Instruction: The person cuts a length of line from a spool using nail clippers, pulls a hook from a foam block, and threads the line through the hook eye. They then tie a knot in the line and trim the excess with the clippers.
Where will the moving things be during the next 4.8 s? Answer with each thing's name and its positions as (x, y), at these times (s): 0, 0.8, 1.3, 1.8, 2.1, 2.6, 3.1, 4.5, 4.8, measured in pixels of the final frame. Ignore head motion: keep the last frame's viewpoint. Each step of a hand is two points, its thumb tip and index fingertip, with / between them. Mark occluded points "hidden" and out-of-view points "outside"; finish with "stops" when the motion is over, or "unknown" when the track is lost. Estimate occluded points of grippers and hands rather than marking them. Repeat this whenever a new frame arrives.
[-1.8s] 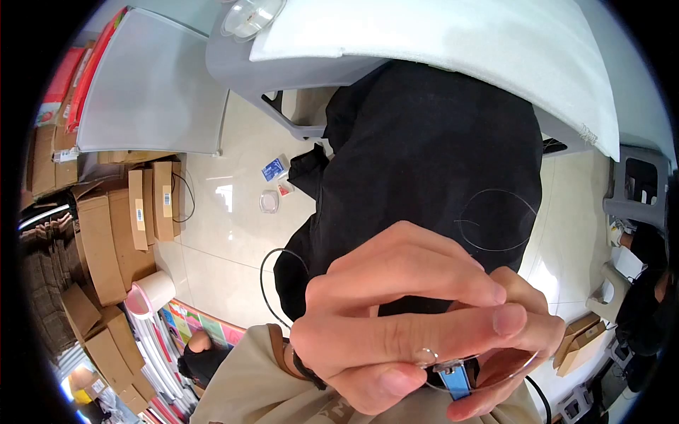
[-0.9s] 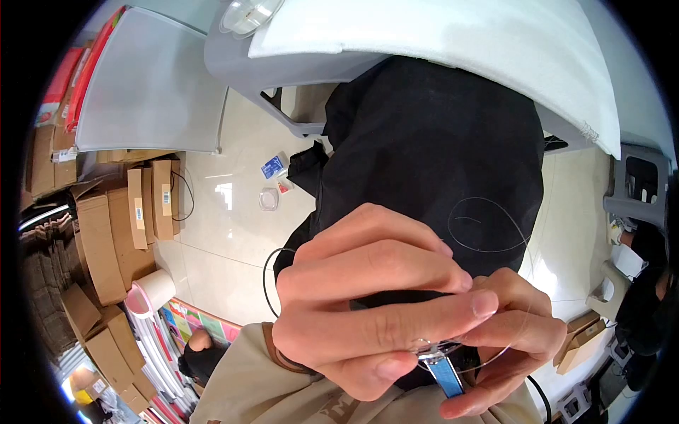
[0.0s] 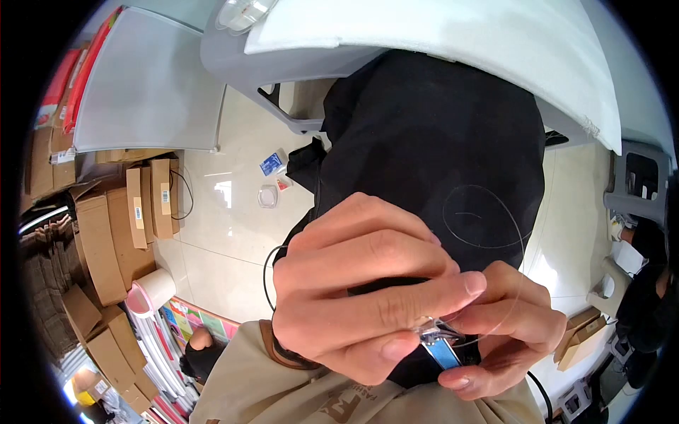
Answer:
blue and silver nail clippers: (440, 348) (436, 344) (432, 254) (442, 257) stops
fishing hook with tied line: (426, 322) (426, 317) (376, 243) (460, 297) (484, 293) (500, 274) (516, 274) (603, 132) (600, 134)
left hand: (405, 367)/(461, 279) (411, 354)/(450, 282) (326, 280)/(408, 258) (444, 311)/(434, 321) (468, 304)/(454, 297) (489, 358)/(492, 268) (501, 323)/(512, 303) (542, 272)/(548, 278) (543, 270)/(549, 276)
right hand: (420, 398)/(449, 318) (426, 373)/(445, 317) (434, 289)/(450, 258) (460, 322)/(477, 289) (488, 315)/(490, 293) (494, 289)/(506, 281) (522, 277)/(532, 270) (605, 136)/(601, 135) (601, 137)/(598, 138)

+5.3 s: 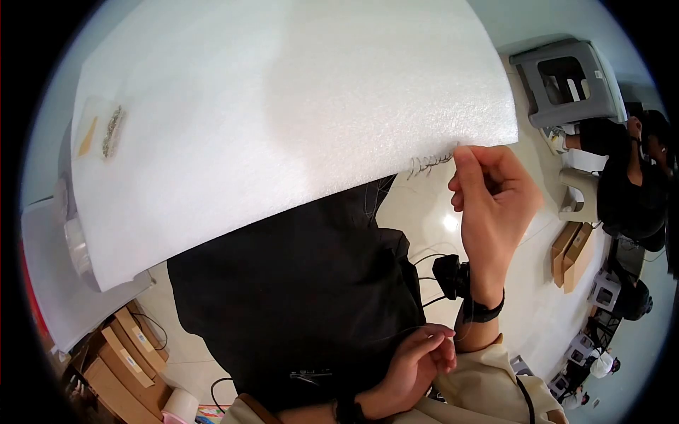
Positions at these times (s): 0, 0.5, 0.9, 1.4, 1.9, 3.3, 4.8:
left hand: (437, 335)/(451, 334) (435, 337)/(448, 337) (435, 337)/(449, 337) (437, 337)/(450, 337) (436, 345)/(450, 345) (202, 423)/outside (55, 235)/(43, 206)
right hand: (461, 151)/(459, 159) (462, 158)/(461, 163) (465, 160)/(464, 160) (456, 161)/(461, 163) (454, 156)/(462, 158) (452, 273)/(455, 271) (226, 386)/(225, 378)

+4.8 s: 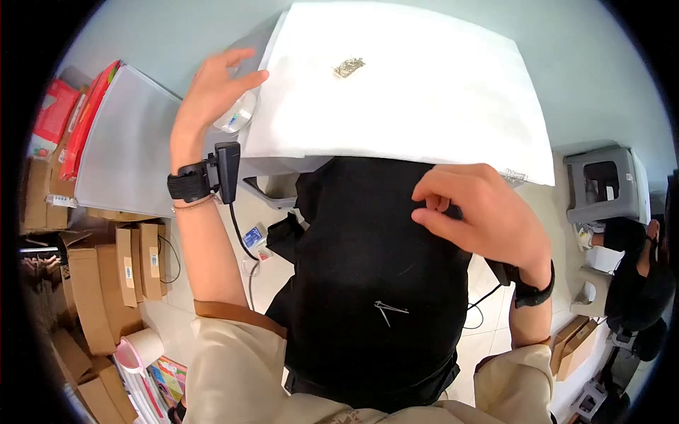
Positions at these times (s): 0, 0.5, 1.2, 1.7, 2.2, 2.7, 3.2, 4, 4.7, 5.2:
clear fishing line spool: (236, 110) (239, 105) (242, 106) (243, 106) (236, 86) (384, 203) (292, 210) (304, 205) (330, 221) (341, 213)
small metal fishing hook: hidden hidden hidden (390, 60) (395, 81) (400, 86) (400, 86) (400, 86) (400, 86) hidden
length of clear fishing line: hidden hidden hidden hidden hidden hidden hidden (425, 255) (431, 228) (436, 219)
left hand: (261, 74)/(247, 52) (254, 117)/(234, 83) (260, 116)/(238, 88) (258, 115)/(236, 88) (257, 99)/(229, 64) (376, 220)/(342, 144) (324, 206)/(349, 217) (311, 202)/(332, 192) (343, 221)/(344, 183) (328, 208)/(328, 160)
right hand: (426, 212)/(435, 201) (377, 105)/(381, 98) (347, 61)/(363, 55) (388, 56)/(392, 64) (398, 82)/(398, 80) (405, 222)/(404, 179) (414, 280)/(437, 220) (521, 264)/(497, 271) (548, 253)/(541, 255) (567, 272)/(560, 273)

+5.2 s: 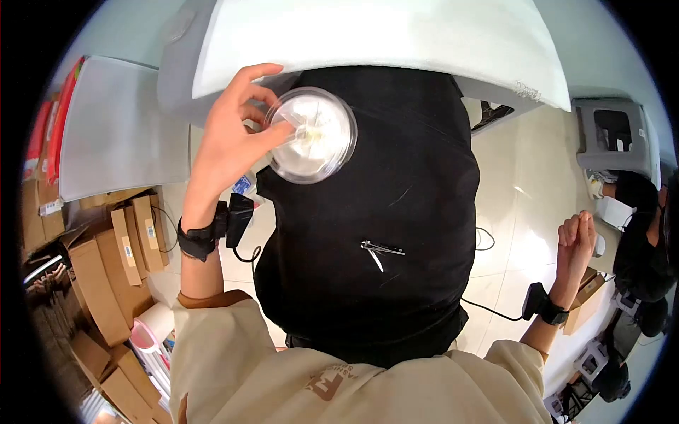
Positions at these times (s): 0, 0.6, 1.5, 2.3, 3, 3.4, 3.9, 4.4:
blue and silver nail clippers: (379, 250) (379, 250) (379, 250) (451, 265) (478, 264) (473, 203) (473, 202) (422, 242)
clear fishing line spool: (310, 135) (292, 152) (298, 164) (332, 273) (337, 261) (336, 215) (336, 209) (344, 235)
length of clear fishing line: (430, 135) (435, 163) (418, 133) (457, 194) (409, 252) (417, 159) (421, 166) (431, 194)
left hand: (289, 129)/(284, 74) (297, 132)/(297, 103) (311, 160)/(308, 117) (359, 272)/(351, 270) (350, 274)/(358, 249) (345, 211)/(339, 184) (340, 198)/(337, 175) (333, 248)/(347, 202)
right hand: (587, 216)/(579, 216) (590, 239)/(585, 242) (387, 265)/(389, 253) (470, 282)/(423, 254) (456, 253)/(448, 257) (452, 207)/(466, 175) (464, 221)/(476, 184) (433, 271)/(421, 219)

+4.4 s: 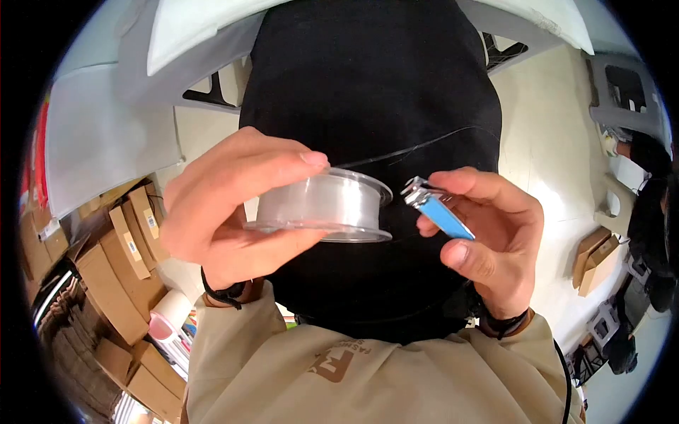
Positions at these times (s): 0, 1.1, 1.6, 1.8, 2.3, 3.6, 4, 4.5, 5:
blue and silver nail clippers: (437, 209) (427, 248) (423, 265) (414, 268) (280, 244) (285, 244) (276, 243) (233, 243) (172, 243)
clear fishing line spool: (321, 205) (342, 244) (337, 243) (335, 240) (255, 253) (250, 252) (253, 259) (213, 261) (165, 262)
length of clear fishing line: (446, 136) (480, 144) (484, 146) (481, 144) (444, 152) (445, 140) (434, 140) (465, 155) (375, 164)
left hand: (313, 222)/(316, 157) (317, 274)/(352, 255) (353, 283)/(358, 234) (365, 276)/(346, 224) (277, 245)/(234, 210) (264, 258)/(199, 255) (275, 277)/(189, 294) (232, 267)/(155, 285) (177, 265)/(133, 230)
right hand: (457, 256)/(432, 172) (456, 306)/(408, 197) (423, 329)/(414, 221) (411, 318)/(402, 220) (302, 277)/(278, 218) (300, 268)/(292, 205) (295, 265)/(289, 202) (250, 258)/(238, 224) (181, 248)/(183, 241)

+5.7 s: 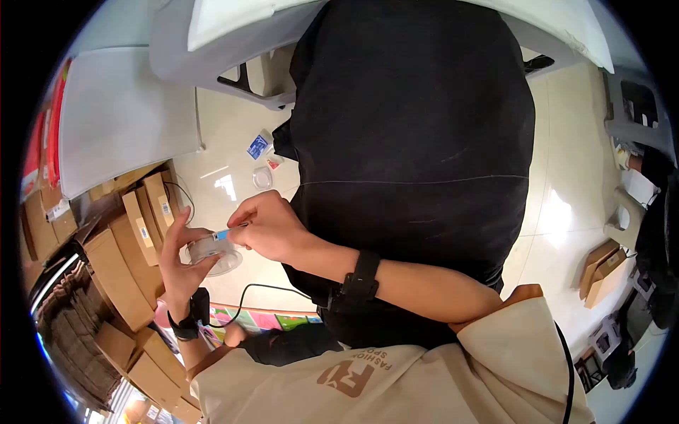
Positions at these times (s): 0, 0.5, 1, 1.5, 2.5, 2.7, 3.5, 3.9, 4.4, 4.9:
blue and silver nail clippers: (224, 234) (210, 168) (206, 82) outside stops
clear fishing line spool: (213, 252) (105, 171) (157, 38) (169, 23) stops
length of clear fishing line: (414, 180) (433, 176) (433, 176) (433, 176) (365, 138) (339, 177) (428, 193) (498, 156) (424, 191) (447, 157)
left hand: (214, 256)/(188, 206) (103, 148)/(88, 116) (143, 32)/(149, 40) (140, 24)/(143, 31) (335, 183)/(346, 180) (276, 174)/(309, 171) (294, 144)/(327, 151) (317, 180)/(380, 185) (274, 154)/(321, 158) (363, 156)/(411, 168)
right hand: (233, 236)/(235, 230) (275, 274)/(273, 268) (172, 66)/(171, 48) unknown

